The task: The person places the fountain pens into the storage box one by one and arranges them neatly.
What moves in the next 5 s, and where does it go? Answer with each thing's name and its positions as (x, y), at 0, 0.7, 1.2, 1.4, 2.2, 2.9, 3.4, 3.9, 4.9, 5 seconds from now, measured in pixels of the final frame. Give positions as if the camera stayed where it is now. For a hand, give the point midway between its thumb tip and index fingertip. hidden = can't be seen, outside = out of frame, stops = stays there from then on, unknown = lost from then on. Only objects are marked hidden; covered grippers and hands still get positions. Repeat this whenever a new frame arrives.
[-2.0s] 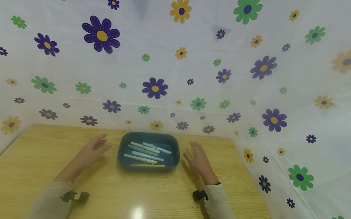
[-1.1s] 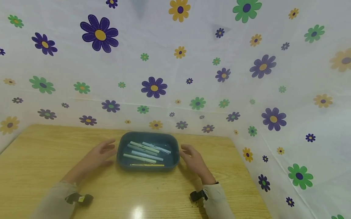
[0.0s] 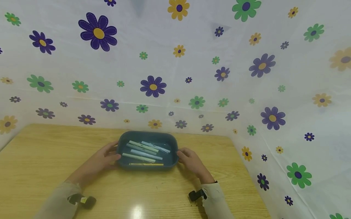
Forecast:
right hand: (178, 151) (178, 151) (183, 145) (184, 142) (172, 146) (166, 152) (161, 157) (161, 158) (160, 154) (160, 153)

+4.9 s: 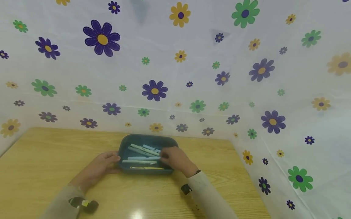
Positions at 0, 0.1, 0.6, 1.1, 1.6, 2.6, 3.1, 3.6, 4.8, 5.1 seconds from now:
light blue pen: (145, 158) (144, 158) (146, 156) (145, 153) (146, 151) (155, 145) (167, 141) (178, 138) (188, 147) (188, 149)
right hand: (162, 157) (161, 156) (162, 154) (162, 153) (163, 152) (172, 148) (182, 145) (192, 144) (198, 153) (198, 155)

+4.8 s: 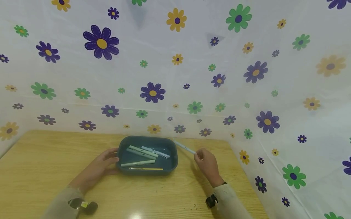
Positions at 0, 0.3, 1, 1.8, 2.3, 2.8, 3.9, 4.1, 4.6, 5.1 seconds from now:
light blue pen: (186, 148) (185, 150) (183, 156) stops
right hand: (196, 153) (196, 155) (191, 168) (194, 157) (193, 151) (189, 150) (182, 149) (180, 149) (177, 149) (171, 149)

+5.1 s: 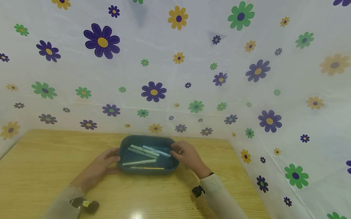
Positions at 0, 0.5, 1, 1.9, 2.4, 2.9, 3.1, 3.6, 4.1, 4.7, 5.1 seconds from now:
pale green pen: (139, 162) (139, 162) (139, 162) (139, 162) (140, 162) (140, 161) (140, 160) (139, 158) (139, 156) (139, 154) (140, 152)
right hand: (172, 149) (166, 149) (160, 151) (156, 157) (156, 159) (156, 161) (155, 159) (156, 155) (156, 154) stops

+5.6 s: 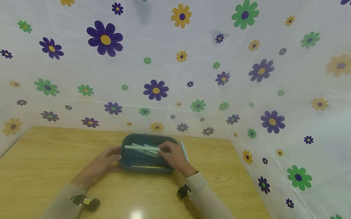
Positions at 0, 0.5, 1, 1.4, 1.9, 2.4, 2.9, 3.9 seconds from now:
pale green pen: (143, 148) (147, 143) (161, 137) (178, 135) (187, 137) (192, 143) (193, 150) (189, 156)
right hand: (159, 148) (164, 144) (176, 142) (189, 142) (197, 145) (200, 150) (200, 155) (195, 164)

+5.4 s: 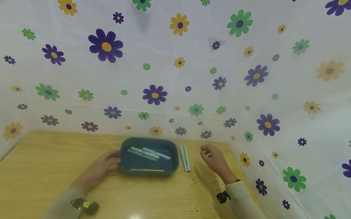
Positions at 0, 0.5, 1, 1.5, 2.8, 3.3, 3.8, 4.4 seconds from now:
right hand: (200, 149) (197, 148) (192, 147) (186, 146) (165, 152) (159, 155) (156, 157) (156, 159)

